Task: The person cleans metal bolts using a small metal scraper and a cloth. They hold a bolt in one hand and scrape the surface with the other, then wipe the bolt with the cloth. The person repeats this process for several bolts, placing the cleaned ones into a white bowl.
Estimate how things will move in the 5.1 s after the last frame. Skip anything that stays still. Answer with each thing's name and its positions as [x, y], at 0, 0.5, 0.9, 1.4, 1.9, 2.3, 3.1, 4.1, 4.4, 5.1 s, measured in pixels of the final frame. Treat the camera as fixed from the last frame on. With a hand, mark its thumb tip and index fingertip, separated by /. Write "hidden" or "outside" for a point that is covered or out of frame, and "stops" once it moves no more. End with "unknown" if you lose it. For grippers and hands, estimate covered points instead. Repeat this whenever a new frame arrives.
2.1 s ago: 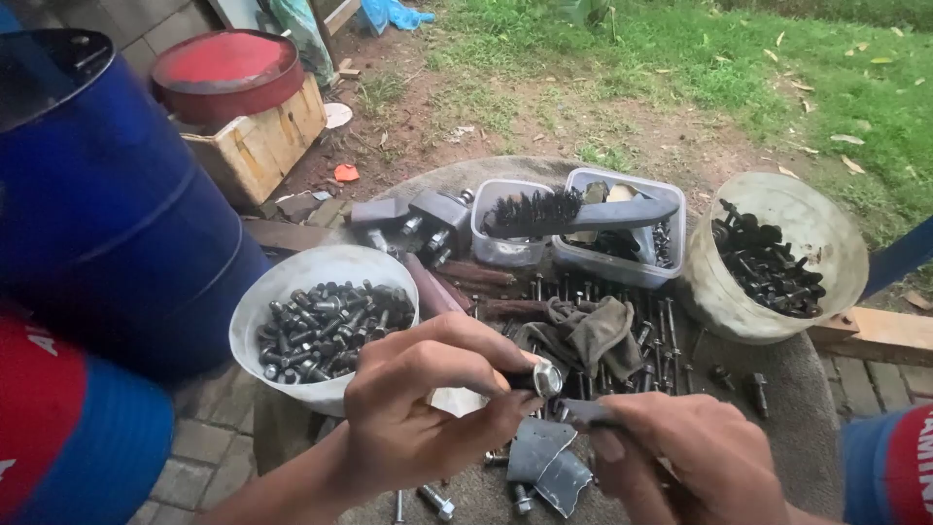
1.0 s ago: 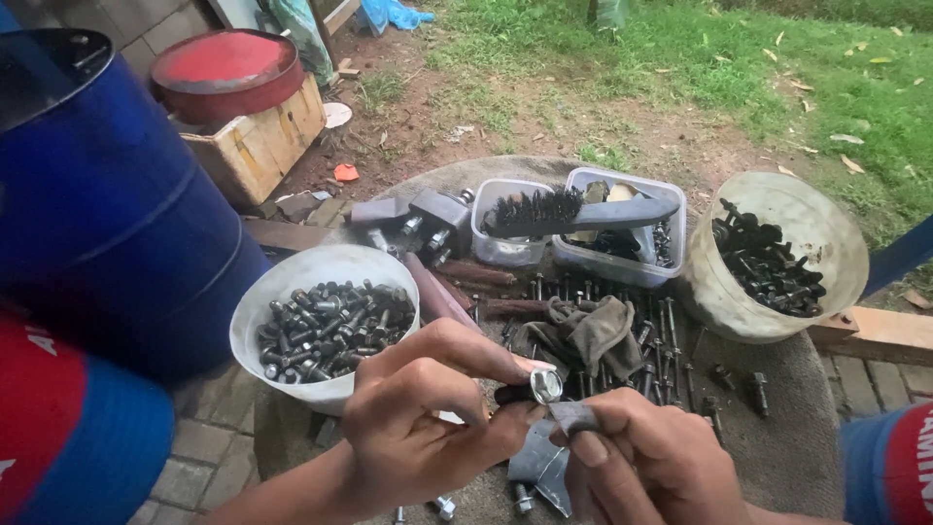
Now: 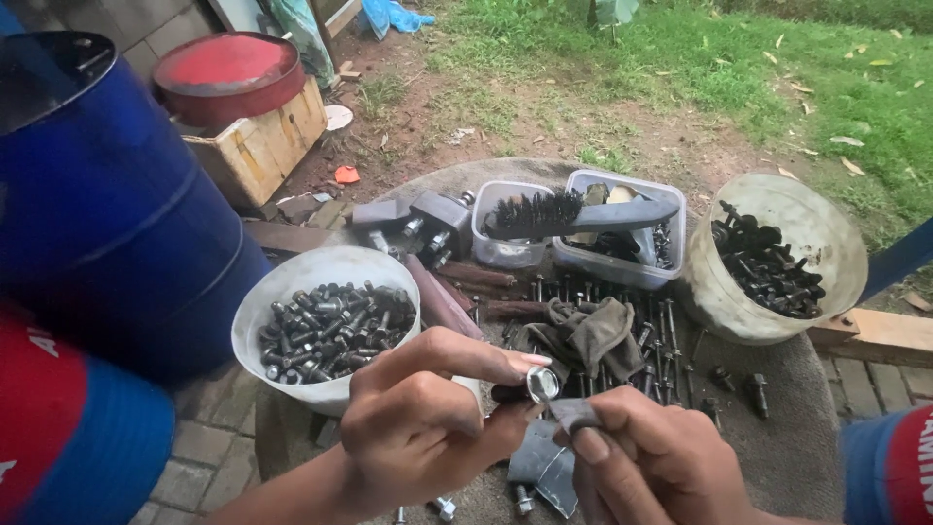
left hand: [523, 404]/[471, 429] [522, 410]/[469, 437] [520, 403]/[478, 409] [543, 396]/[550, 363] [541, 393]/[543, 366] [538, 390]/[544, 365] [540, 386]/[546, 358] [540, 383]/[537, 360] [539, 391]/[540, 364] [538, 399]/[539, 370]
right hand: [585, 433]/[572, 450] [584, 429]/[570, 438] [597, 428]/[574, 427] [592, 434]/[573, 433] [597, 432]/[573, 414] [595, 429]/[574, 404] [593, 421]/[577, 400] [597, 428]/[574, 419] stops

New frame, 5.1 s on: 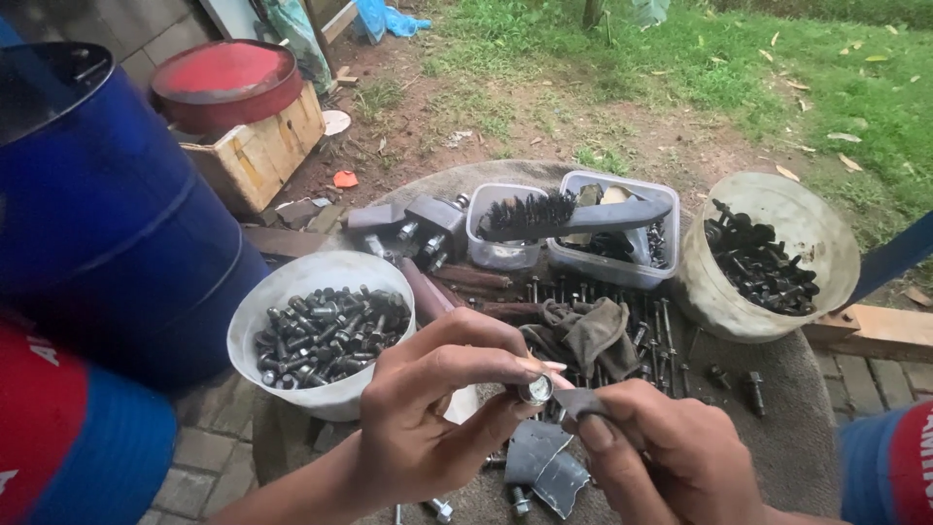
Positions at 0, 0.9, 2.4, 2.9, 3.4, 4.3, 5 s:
small folded gray sandpaper scraper: [580, 404] [583, 401] [581, 411] [573, 414] [574, 423] [586, 433] [586, 436]
right hand: [589, 429]/[569, 415] [594, 424]/[579, 419] [590, 425]/[587, 408] [594, 421]/[573, 387] [603, 461]/[569, 390] [593, 445]/[558, 394] [590, 451]/[564, 396]

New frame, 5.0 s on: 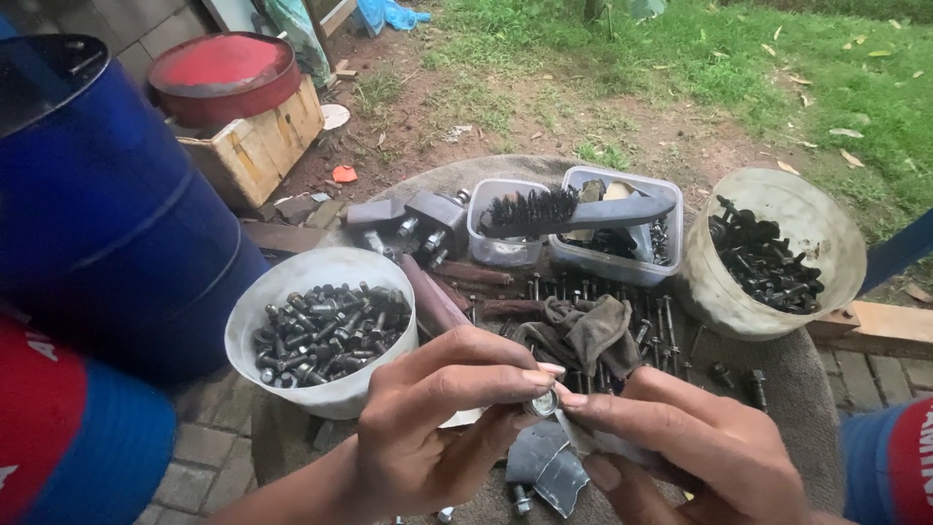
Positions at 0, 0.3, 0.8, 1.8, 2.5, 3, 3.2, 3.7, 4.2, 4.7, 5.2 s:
small folded gray sandpaper scraper: [588, 437] [588, 435] [594, 438] [593, 440] [589, 436] [592, 431] [590, 431] [591, 429] [592, 436] [616, 409] [597, 415]
left hand: [526, 410]/[538, 379] [526, 407]/[536, 379] [526, 408]/[537, 376] [534, 409]/[545, 377] [529, 407]/[545, 375] [525, 409]/[545, 377] [528, 408]/[543, 377] [530, 411]/[544, 381] [528, 411]/[543, 381] [535, 409]/[540, 377] [532, 422]/[535, 409]
right hand: [591, 453]/[564, 397] [594, 450]/[564, 395] [597, 451]/[575, 400] [609, 454]/[567, 412] [597, 447]/[568, 398] [594, 445]/[571, 397] [595, 449]/[571, 398] [592, 447]/[576, 397] [592, 453]/[569, 407] [633, 434]/[614, 381] [599, 431]/[583, 407]

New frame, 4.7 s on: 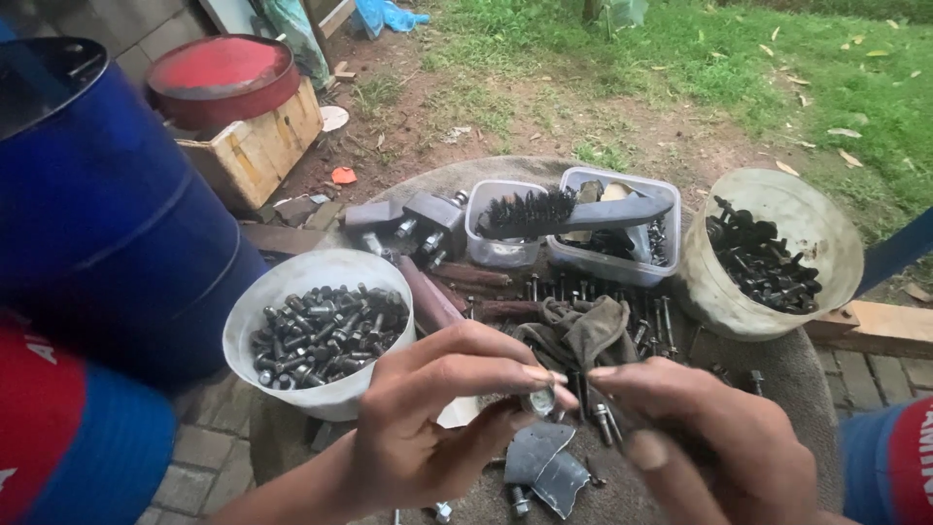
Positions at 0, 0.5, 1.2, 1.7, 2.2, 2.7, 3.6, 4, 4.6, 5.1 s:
dark bolt with shiny hex flange head: [538, 401] [541, 415] [553, 415] [553, 415] [555, 414] [557, 411] [548, 405] [561, 423] stops
small folded gray sandpaper scraper: [614, 410] [595, 416] [591, 419] [599, 419] [592, 427] [594, 429] [598, 389] [614, 402] stops
left hand: [532, 409]/[537, 378] [530, 422]/[532, 410] [527, 416]/[547, 413] [530, 424]/[546, 411] [527, 422]/[549, 406] [528, 416]/[549, 406] [527, 412]/[543, 396] [538, 426]/[562, 407] stops
right hand: [631, 434]/[612, 382] [597, 432]/[581, 408] [593, 418]/[582, 419] [595, 416]/[590, 416] [595, 419]/[591, 419] [599, 423]/[592, 422] [584, 417]/[584, 403] [575, 426]/[571, 432] [581, 426]/[574, 440] [580, 426]/[577, 445]

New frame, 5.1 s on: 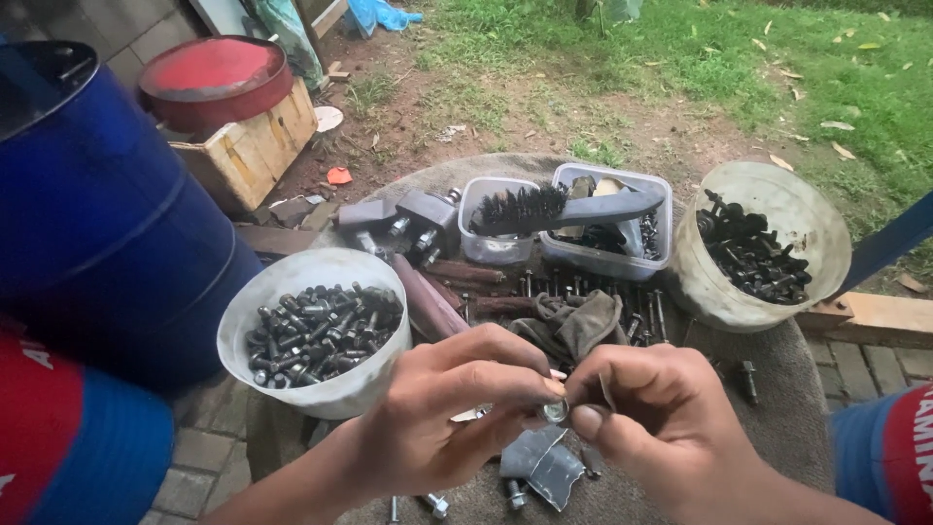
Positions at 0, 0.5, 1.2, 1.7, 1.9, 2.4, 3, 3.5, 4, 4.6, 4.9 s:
small folded gray sandpaper scraper: [604, 391] [594, 395] [596, 411] [595, 422] [593, 412] [587, 418] [588, 418] [587, 419] [587, 418] [587, 413] [582, 426]
right hand: [571, 412]/[569, 431] [587, 409]/[565, 396] [575, 423]/[569, 407] [578, 433]/[566, 430] [587, 427]/[574, 422] [574, 429]/[567, 423] [574, 422]/[573, 418] [570, 427]/[564, 415] [573, 422]/[571, 422] [576, 412]/[575, 411] [576, 421]/[570, 427]

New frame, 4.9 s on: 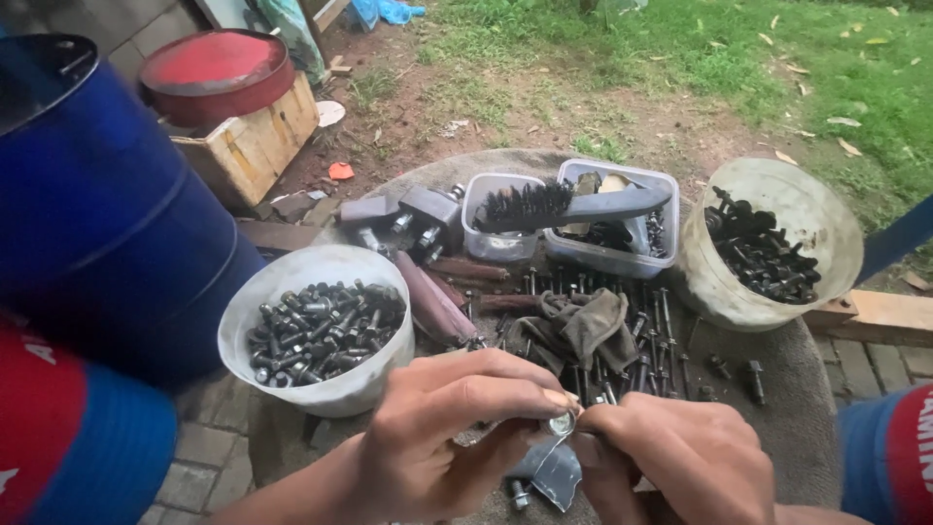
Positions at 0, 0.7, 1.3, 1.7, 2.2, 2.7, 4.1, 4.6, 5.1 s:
dark bolt with shiny hex flange head: [558, 423] [559, 419] [553, 409] [562, 416] [550, 397] [549, 395] [562, 434] [538, 408] [533, 393]
small folded gray sandpaper scraper: [590, 433] [595, 424] [620, 423] [602, 417] [586, 415] [580, 413] [623, 461] [613, 408] [575, 397]
left hand: [541, 431]/[556, 396] [546, 426]/[555, 395] [536, 418]/[549, 385] [547, 420]/[556, 399] [539, 412]/[546, 401] [536, 404]/[543, 393] [552, 449]/[540, 435] [533, 417]/[514, 406] [533, 391]/[527, 384]
right hand: [584, 428]/[577, 434] [590, 419]/[590, 428] [617, 430]/[592, 411] [601, 417]/[577, 408] [597, 412]/[576, 396] [598, 410]/[582, 387] [561, 463]/[598, 463] [632, 417]/[571, 370] [568, 422]/[561, 408]

